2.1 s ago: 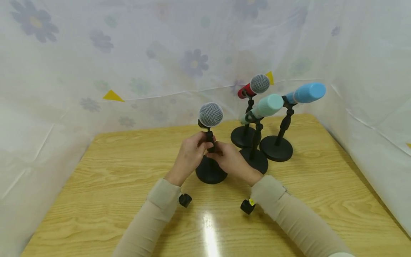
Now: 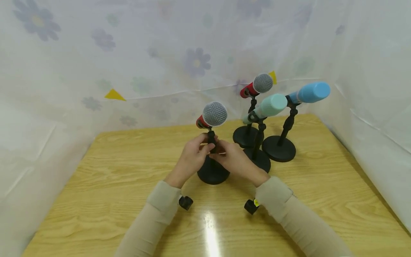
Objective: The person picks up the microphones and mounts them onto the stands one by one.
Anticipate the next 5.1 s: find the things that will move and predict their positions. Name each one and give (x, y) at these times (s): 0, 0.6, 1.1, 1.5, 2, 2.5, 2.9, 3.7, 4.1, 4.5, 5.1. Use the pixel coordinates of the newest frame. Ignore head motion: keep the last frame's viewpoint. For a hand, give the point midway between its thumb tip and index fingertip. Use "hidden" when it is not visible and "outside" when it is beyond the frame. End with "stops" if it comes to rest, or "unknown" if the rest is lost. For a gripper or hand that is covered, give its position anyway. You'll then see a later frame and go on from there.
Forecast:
black stand with red microphone: (212, 138) (211, 136) (211, 138) (211, 135) (211, 133) (210, 130) (211, 130) (211, 130) (211, 131) (211, 131) hidden
right hand: (211, 148) (209, 136) (210, 140) (210, 136) (208, 126) (208, 120) stops

